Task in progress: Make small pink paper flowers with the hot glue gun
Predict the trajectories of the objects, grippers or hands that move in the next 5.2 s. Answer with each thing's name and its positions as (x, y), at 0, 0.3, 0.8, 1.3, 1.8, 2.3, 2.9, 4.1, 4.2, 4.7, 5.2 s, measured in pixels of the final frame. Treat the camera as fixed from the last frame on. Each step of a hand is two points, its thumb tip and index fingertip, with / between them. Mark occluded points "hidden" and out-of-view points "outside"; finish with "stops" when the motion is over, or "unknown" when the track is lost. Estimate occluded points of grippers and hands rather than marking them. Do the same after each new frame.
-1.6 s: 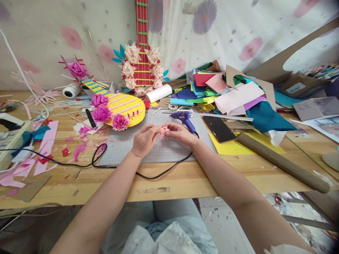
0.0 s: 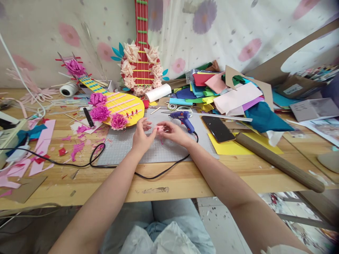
small pink paper flower: (160, 129) (157, 128) (152, 127) (156, 129) stops
left hand: (156, 130)/(148, 119) (154, 126)/(145, 120) (144, 126)/(139, 121) (146, 128)/(142, 121) (146, 124)/(142, 119) (146, 122)/(146, 119) (144, 124)/(148, 123) (165, 134)/(161, 127) (166, 135)/(160, 127) stops
right hand: (159, 134)/(157, 126) (157, 132)/(156, 125) (152, 129)/(152, 124) (167, 133)/(164, 124) (169, 136)/(166, 134) (168, 136)/(166, 135) (165, 137)/(168, 130) (163, 132)/(167, 126) (164, 130)/(168, 125) (165, 130)/(168, 126) (162, 133)/(165, 128)

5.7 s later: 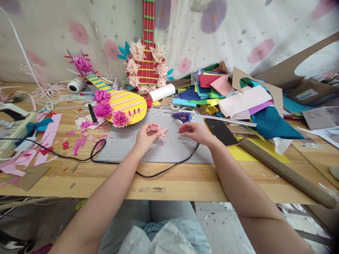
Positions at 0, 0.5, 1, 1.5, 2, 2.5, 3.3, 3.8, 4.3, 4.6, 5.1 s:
blue hot glue gun: (183, 117) (184, 118) (181, 124) (178, 125) (178, 125) (179, 126) (178, 125) (189, 116) (187, 118) stops
pink paper petal: (160, 131) (153, 128) (156, 127) (156, 127) (156, 127) (156, 127) (157, 127) (153, 128) stops
left hand: (164, 132)/(157, 127) (158, 128)/(149, 124) (152, 128)/(149, 125) (151, 129)/(156, 124) (152, 130)/(157, 125) (152, 129)/(156, 124) (153, 131)/(156, 124) (154, 129)/(149, 126) (151, 126)/(144, 125) stops
right hand: (178, 133)/(180, 131) (179, 125)/(184, 124) (177, 126)/(178, 133) (175, 129)/(177, 137) (175, 129)/(178, 137) (176, 129)/(178, 137) (175, 128)/(178, 137) (182, 118)/(185, 123) (186, 132)/(193, 128) (162, 133)/(160, 123) (161, 130)/(156, 123)

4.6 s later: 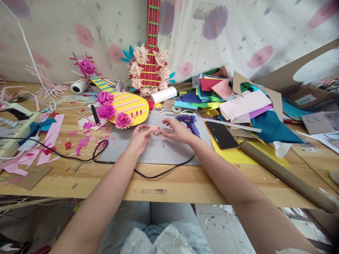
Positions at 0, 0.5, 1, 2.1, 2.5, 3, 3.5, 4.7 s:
left hand: (153, 128)/(146, 126) (153, 128)/(147, 126) (159, 132)/(150, 128) (158, 129)/(149, 126) (157, 128)/(149, 126) (158, 128)/(150, 125) (157, 127)/(151, 124) (147, 124)/(148, 123)
right hand: (164, 135)/(162, 125) (163, 132)/(158, 125) (164, 133)/(160, 130) (164, 133)/(159, 129) (163, 134)/(158, 128) (162, 132)/(160, 126) (161, 131)/(159, 130) (173, 132)/(168, 128)

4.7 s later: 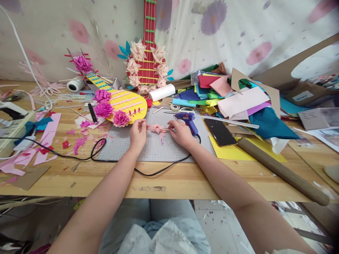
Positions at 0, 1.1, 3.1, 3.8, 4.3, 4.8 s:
blue hot glue gun: (187, 118) (187, 118) (188, 115) (175, 127) stops
pink paper petal: (165, 130) (164, 131) (151, 128) (154, 127) stops
left hand: (146, 122)/(146, 121) (163, 131)/(158, 124) (154, 127)/(144, 123) stops
right hand: (172, 130)/(167, 126) (167, 132)/(166, 128) (182, 120)/(183, 123) (169, 133)/(172, 135) stops

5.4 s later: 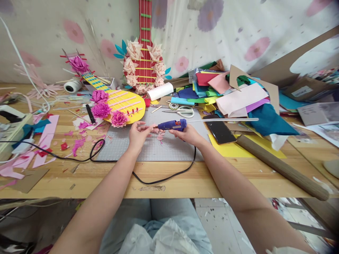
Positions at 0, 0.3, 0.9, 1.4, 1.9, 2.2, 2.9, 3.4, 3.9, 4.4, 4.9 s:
blue hot glue gun: (174, 126) (175, 125) (184, 118) stops
small pink paper flower: (156, 131) (156, 131) (156, 131) (156, 131) (158, 132) (158, 138) (156, 135) (162, 127) (162, 129) (163, 125) (155, 129)
pink paper petal: (153, 126) (152, 126) (146, 124) (145, 124) (147, 124) (146, 124) (143, 123) (156, 127) (151, 125) (149, 123) (145, 121)
left hand: (154, 127)/(145, 124) (153, 126)/(145, 124) (146, 123)/(137, 122) (146, 122)/(137, 122) (148, 124)/(142, 123) (147, 125)/(142, 123) (144, 124)/(140, 122) (155, 129)/(157, 128) (150, 127)/(149, 125) (149, 122)/(142, 122) (145, 118)/(140, 121)
right hand: (168, 131)/(172, 134) (170, 130)/(173, 133) (183, 129)/(190, 124) (162, 130)/(152, 123) (160, 130)/(158, 127) (162, 130)/(162, 128) (157, 135)/(159, 136) (164, 127)/(164, 125) (163, 129)/(164, 127) (164, 126)/(168, 128) (158, 130)/(160, 130)

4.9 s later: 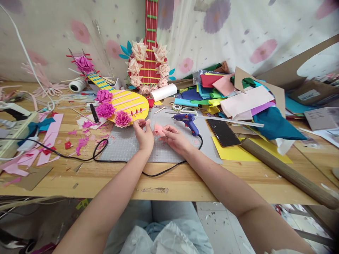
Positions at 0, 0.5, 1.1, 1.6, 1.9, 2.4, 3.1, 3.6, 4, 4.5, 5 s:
small pink paper flower: (159, 130) (165, 131) (172, 137) (172, 138) (172, 138) (172, 139) (172, 139) (172, 139) (172, 139) (170, 139) (169, 135)
pink paper petal: (148, 121) (152, 124) (164, 132) (165, 132) (167, 134) (168, 135) (168, 135) (169, 135) hidden hidden hidden
left hand: (148, 119)/(143, 121) (153, 122)/(147, 122) (163, 133)/(161, 130) (165, 132)/(156, 123) (167, 135)/(158, 118) (169, 137)/(160, 117) (170, 138)/(160, 118) (171, 139)/(161, 118) (169, 138)/(160, 118) (169, 135)/(160, 119) (165, 128)/(159, 119)
right hand: (162, 131)/(164, 132) (167, 131)/(168, 130) (172, 133)/(171, 135) (171, 134)/(169, 136) (171, 135)/(167, 137) (171, 135)/(167, 136) (171, 134)/(166, 136) (170, 135)/(165, 135) (170, 134)/(167, 135) (169, 133)/(166, 135) (170, 131)/(165, 133)

